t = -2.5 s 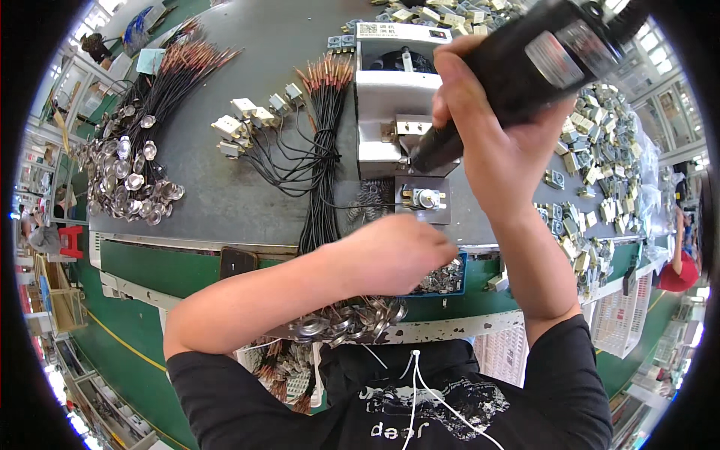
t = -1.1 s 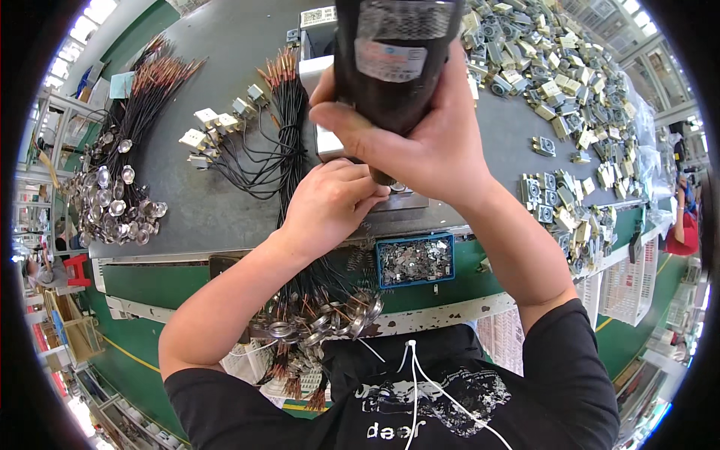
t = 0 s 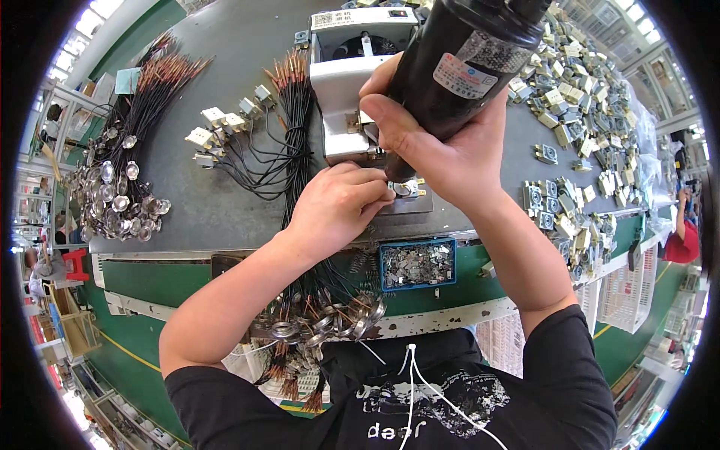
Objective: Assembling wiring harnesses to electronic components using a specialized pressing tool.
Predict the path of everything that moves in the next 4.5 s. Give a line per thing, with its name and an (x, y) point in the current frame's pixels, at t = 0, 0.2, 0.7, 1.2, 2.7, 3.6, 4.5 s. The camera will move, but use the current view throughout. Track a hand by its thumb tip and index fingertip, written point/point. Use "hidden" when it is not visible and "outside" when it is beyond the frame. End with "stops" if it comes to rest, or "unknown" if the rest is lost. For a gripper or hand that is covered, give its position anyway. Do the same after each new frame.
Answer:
black electric screwdriver: (456, 73) (479, 71) (466, 75) (461, 76) (472, 75) (544, 93) (505, 73)
left hand: (382, 205)/(383, 198) (382, 205)/(382, 197) (383, 205)/(383, 198) (383, 205)/(382, 197) (374, 186)/(373, 180) (378, 240)/(380, 233) (368, 194)/(375, 184)
right hand: (368, 103)/(380, 92) (381, 94)/(393, 82) (379, 100)/(388, 87) (382, 100)/(393, 89) (400, 97)/(418, 75) (466, 95)/(478, 77) (460, 67)/(528, 29)

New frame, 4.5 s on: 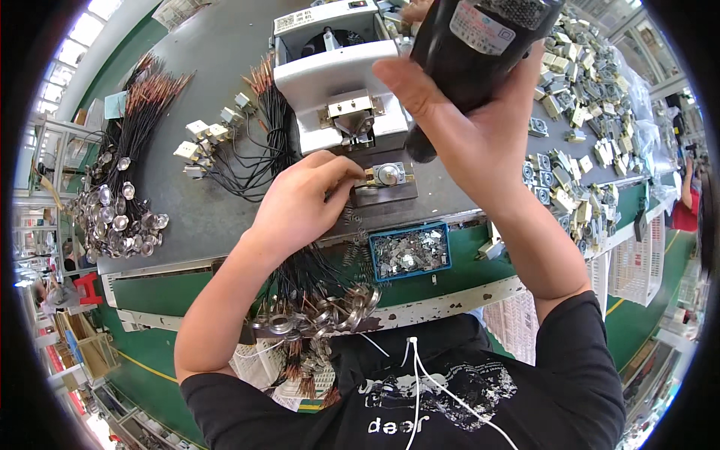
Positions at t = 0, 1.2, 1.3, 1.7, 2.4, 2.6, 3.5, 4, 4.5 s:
black electric screwdriver: (472, 47) (450, 20) (450, 20) (450, 20) (486, 22) (474, 18) (423, 6) (443, 27) (382, 59)
left hand: (350, 188)/(356, 177) (351, 187)/(346, 182) (355, 189)/(348, 182) (368, 197)/(363, 188) stops
right hand: (400, 45)/outside (394, 189)/(383, 167) (393, 189)/(384, 168) (397, 192)/(394, 170) outside (318, 24)/outside (292, 18)/outside (303, 64)/(324, 4) (292, 101)/(312, 52)

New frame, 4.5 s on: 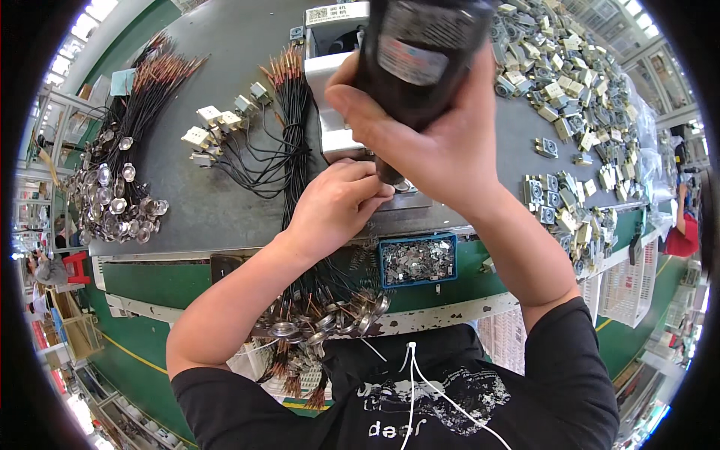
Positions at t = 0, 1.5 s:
black electric screwdriver: (414, 65) (512, 47)
left hand: (381, 200)/(381, 193) (383, 212)/(401, 191)
right hand: (333, 95)/(360, 49) (456, 44)/(512, 1)

